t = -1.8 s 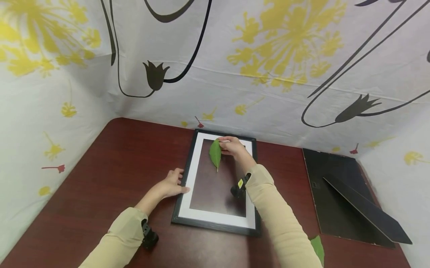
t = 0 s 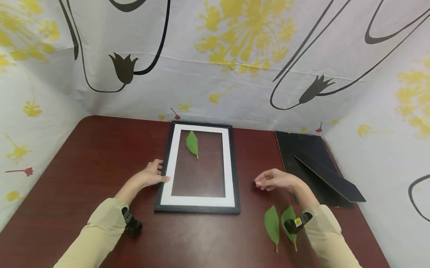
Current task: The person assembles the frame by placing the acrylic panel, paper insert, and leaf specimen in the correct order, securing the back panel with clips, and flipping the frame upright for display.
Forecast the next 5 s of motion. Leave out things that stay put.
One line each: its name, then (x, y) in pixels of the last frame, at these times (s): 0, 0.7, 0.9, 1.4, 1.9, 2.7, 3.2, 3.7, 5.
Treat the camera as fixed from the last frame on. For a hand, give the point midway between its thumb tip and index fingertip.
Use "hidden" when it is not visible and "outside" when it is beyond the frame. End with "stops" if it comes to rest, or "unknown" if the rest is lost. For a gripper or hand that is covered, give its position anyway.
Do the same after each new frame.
green leaf: (271, 226) (272, 227) (271, 222) (258, 191) (232, 156) (212, 146) stops
right hand: (261, 183) (275, 208) (273, 204) (262, 174) (236, 142) (220, 134) (224, 132) (234, 139) (293, 208)

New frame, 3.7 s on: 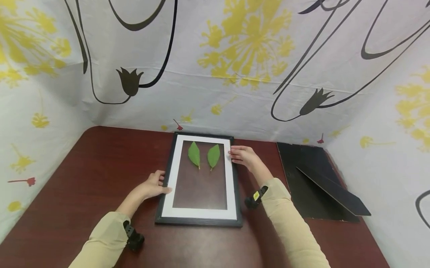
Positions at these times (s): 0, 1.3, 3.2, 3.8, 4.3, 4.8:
green leaf: hidden (292, 238) (202, 185) stops
black back panel with stand: (313, 180) (313, 180) hidden (313, 180) (301, 172) (272, 158)
left hand: (171, 182) (171, 181) (172, 181) (171, 182) (171, 180) (247, 180)
right hand: (236, 149) (296, 219) unknown

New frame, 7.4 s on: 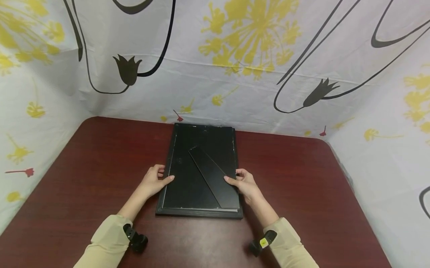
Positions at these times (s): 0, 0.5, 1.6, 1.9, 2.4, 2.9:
right hand: (232, 176) (232, 175) (238, 178) (238, 183) stops

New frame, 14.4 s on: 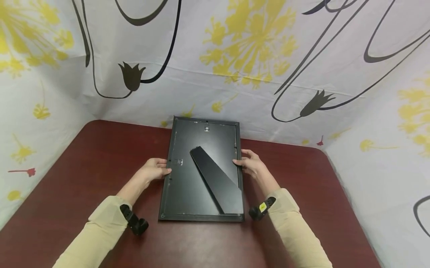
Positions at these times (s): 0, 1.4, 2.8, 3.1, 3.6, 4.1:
green leaf: hidden hidden hidden hidden (246, 140) (262, 138)
green leaf: hidden hidden hidden hidden (237, 116) (250, 116)
black back panel with stand: (204, 168) (218, 136) (232, 143) hidden hidden hidden
black picture frame with white mat: (204, 168) (218, 134) (227, 140) (231, 136) (241, 136) (253, 140)
left hand: (173, 166) (181, 139) (211, 188) (224, 191) (244, 189) (222, 157)
right hand: (241, 156) (261, 131) (237, 156) (230, 171) (247, 168) (267, 163)

